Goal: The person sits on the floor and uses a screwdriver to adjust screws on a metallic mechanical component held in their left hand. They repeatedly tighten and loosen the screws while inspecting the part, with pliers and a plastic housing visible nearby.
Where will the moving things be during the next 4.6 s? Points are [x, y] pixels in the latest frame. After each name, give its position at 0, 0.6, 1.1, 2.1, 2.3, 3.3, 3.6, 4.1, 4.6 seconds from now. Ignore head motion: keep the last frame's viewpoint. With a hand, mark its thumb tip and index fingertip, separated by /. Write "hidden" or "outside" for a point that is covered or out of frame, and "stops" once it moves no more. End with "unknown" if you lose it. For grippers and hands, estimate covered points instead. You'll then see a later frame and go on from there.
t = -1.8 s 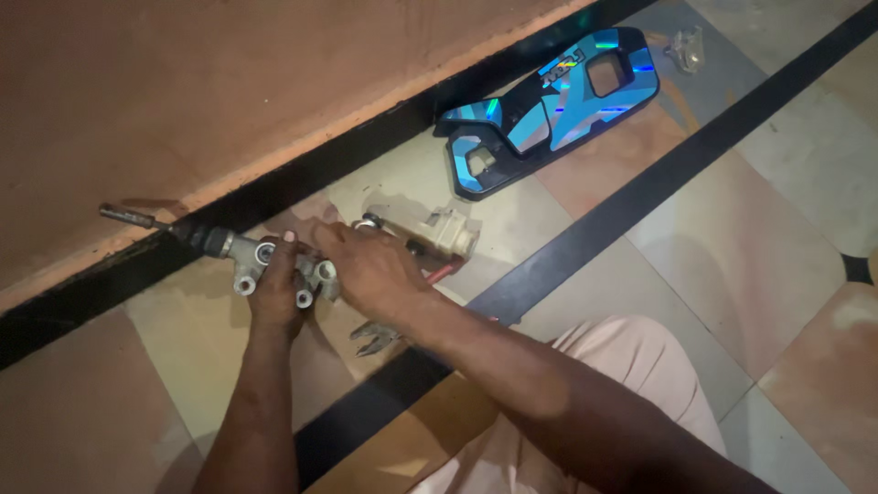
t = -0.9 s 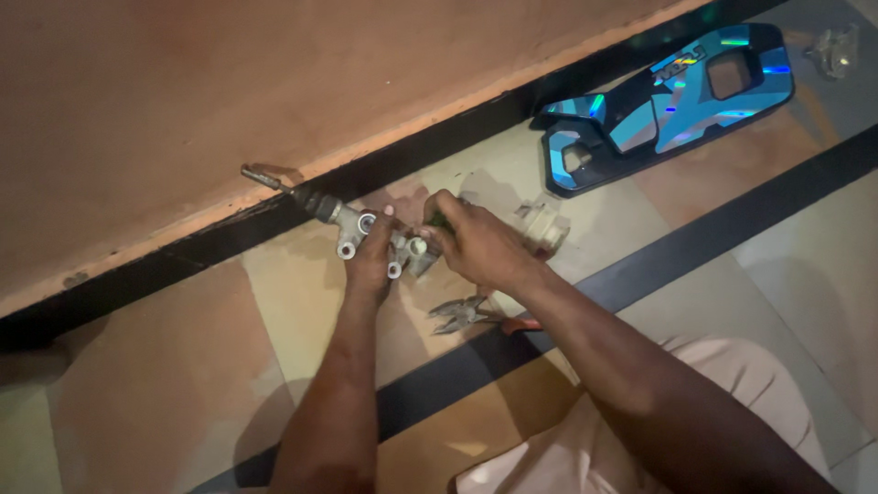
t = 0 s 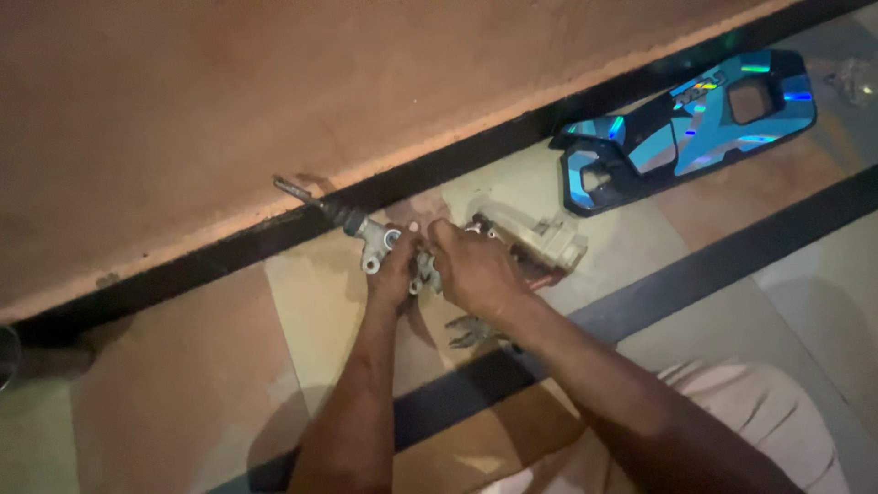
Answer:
small green-handled screwdriver: [463, 247] [468, 252] [454, 255] hidden hidden hidden hidden hidden [453, 264]
left hand: [414, 226]/[414, 237] [407, 228]/[410, 241] [403, 230]/[403, 241] [404, 229]/[407, 239] [400, 225]/[405, 237] [396, 224]/[405, 236] [393, 227]/[408, 239] [405, 229]/[413, 244] [396, 229]/[406, 241]
right hand: [436, 252]/[439, 237] [449, 252]/[461, 248] [442, 263]/[454, 270] [456, 242]/[461, 260] [450, 259]/[455, 261] [448, 258]/[446, 248] [446, 268]/[437, 253] [453, 275]/[453, 272] [457, 263]/[437, 257]

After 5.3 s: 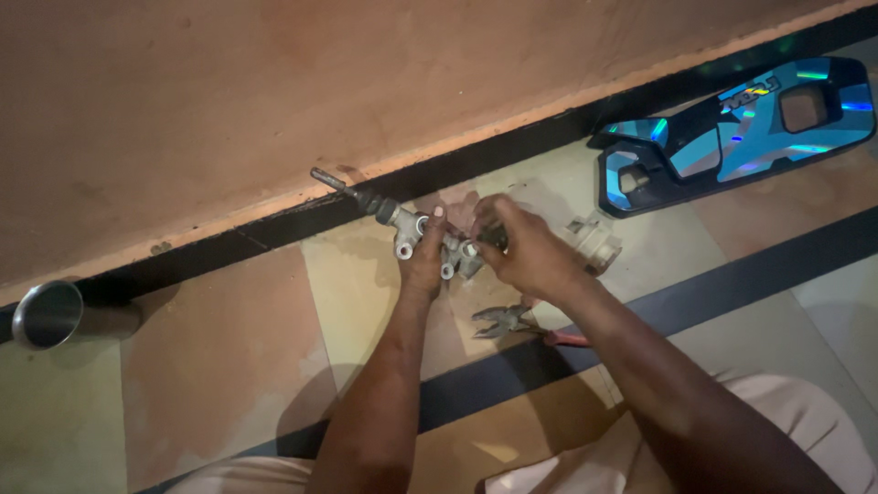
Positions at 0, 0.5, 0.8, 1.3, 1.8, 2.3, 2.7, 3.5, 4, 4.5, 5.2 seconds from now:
small green-handled screwdriver: [490, 236] [480, 233] [484, 227] [494, 236] [503, 244] [499, 252] [478, 229] [483, 244] [497, 232] stops
right hand: [478, 246]/[482, 216] [496, 248]/[477, 224] [483, 247]/[481, 212] [483, 251]/[472, 221] [488, 246]/[498, 242] [490, 241]/[506, 249] [468, 243]/[477, 202] [466, 249]/[468, 244] [471, 236]/[477, 231] stops

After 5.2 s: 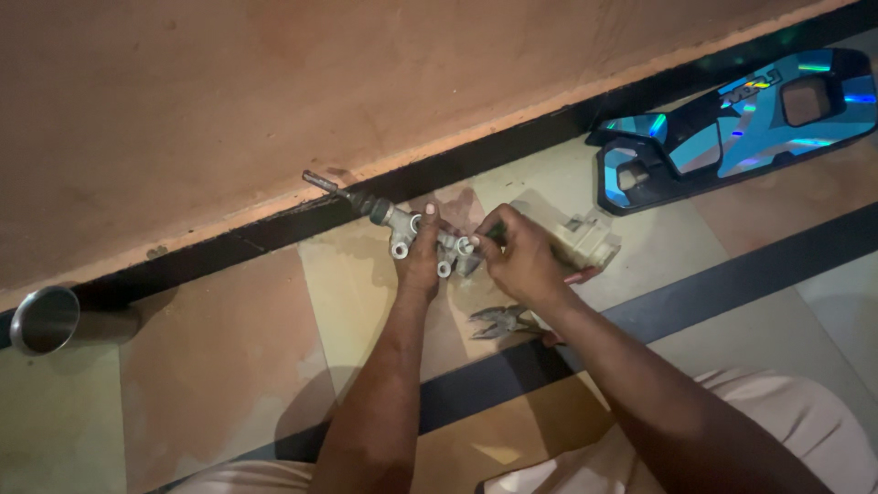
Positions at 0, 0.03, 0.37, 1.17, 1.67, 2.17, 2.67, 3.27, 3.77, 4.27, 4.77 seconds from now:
right hand: [473, 238]/[485, 230] [473, 237]/[486, 228] [481, 239]/[487, 227] [479, 235]/[491, 228] [485, 245]/[490, 220] [486, 248]/[488, 228] [475, 239]/[480, 214] [491, 246]/[499, 240] [484, 242]/[493, 233] [479, 237]/[493, 225] [484, 234]/[498, 228]

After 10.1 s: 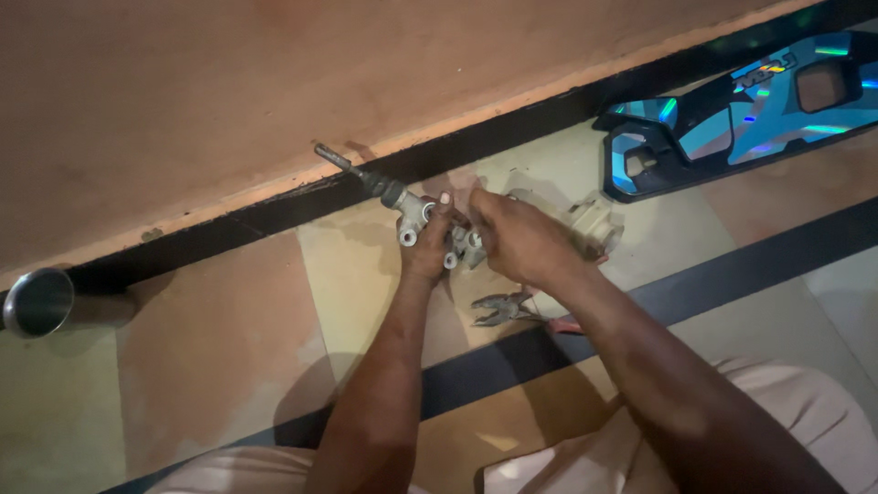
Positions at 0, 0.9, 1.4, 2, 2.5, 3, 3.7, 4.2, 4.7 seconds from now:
metal master cylinder with push rod: [414, 209] [410, 207] [402, 205] [395, 204] [396, 203] [396, 201] [400, 208] stops
small green-handled screwdriver: hidden [504, 218] [494, 235] [489, 231] [492, 230] hidden hidden [498, 214] [503, 207]
left hand: [448, 196]/[455, 214] [443, 198]/[447, 211] [431, 195]/[440, 211] [414, 190]/[434, 205] [417, 189]/[434, 203] [418, 190]/[439, 208] [429, 196]/[436, 208] [436, 197]/[442, 212] [436, 197]/[443, 214]
right hand: [487, 232]/[486, 216] [481, 216]/[496, 214] [472, 237]/[480, 238] [469, 224]/[474, 229] [476, 231]/[480, 228] [479, 233]/[485, 227] [482, 241]/[477, 241] [478, 220]/[482, 209] [482, 208]/[486, 207]

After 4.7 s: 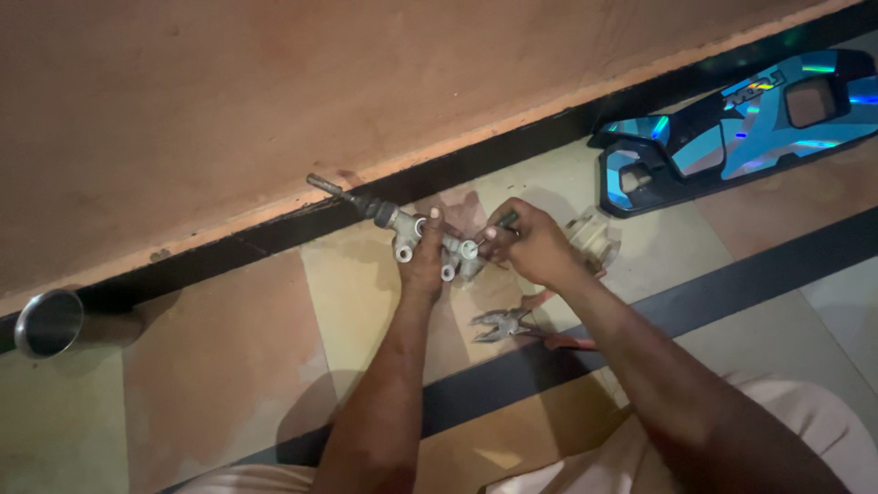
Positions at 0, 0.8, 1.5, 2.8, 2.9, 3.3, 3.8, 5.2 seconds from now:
metal master cylinder with push rod: [407, 225] [493, 240] [393, 222] [406, 231] [408, 232] [397, 233] [405, 230] [406, 227]
small green-handled screwdriver: [501, 222] [553, 168] [540, 174] [484, 227] [480, 230] [482, 261] hidden [485, 223]
left hand: [436, 213]/[444, 230] [471, 248]/[487, 220] [419, 203]/[430, 212] [438, 221]/[440, 230] [437, 222]/[440, 230] [425, 221]/[430, 231] [436, 218]/[439, 229] [433, 217]/[439, 228]
right hand: [481, 224]/[485, 223] [540, 169]/[543, 163] [525, 178]/[529, 172] [477, 251]/[468, 242] [479, 242]/[477, 226] [484, 257]/[480, 269] [473, 270]/[473, 261] [475, 227]/[483, 211]

